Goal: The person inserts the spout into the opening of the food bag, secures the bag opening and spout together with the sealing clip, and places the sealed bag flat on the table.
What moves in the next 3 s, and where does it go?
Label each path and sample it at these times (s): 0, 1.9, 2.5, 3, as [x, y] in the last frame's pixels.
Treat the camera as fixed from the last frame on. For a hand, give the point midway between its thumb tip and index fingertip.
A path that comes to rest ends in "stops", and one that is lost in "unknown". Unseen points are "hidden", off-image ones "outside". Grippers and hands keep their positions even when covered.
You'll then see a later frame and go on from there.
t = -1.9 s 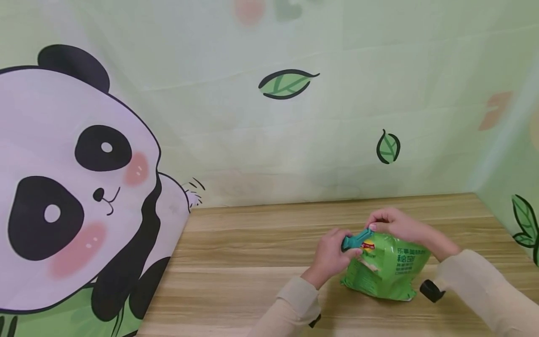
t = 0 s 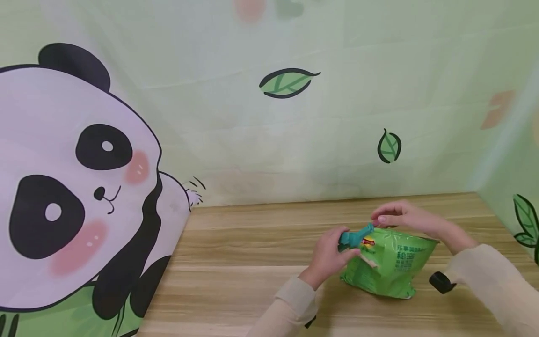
green chip bag: [387, 263] [378, 254] [372, 261] [371, 264]
teal sealing clip with spout: [355, 238] [344, 226] [336, 238] [335, 239]
left hand: [347, 235] [339, 254] [338, 263] [338, 265]

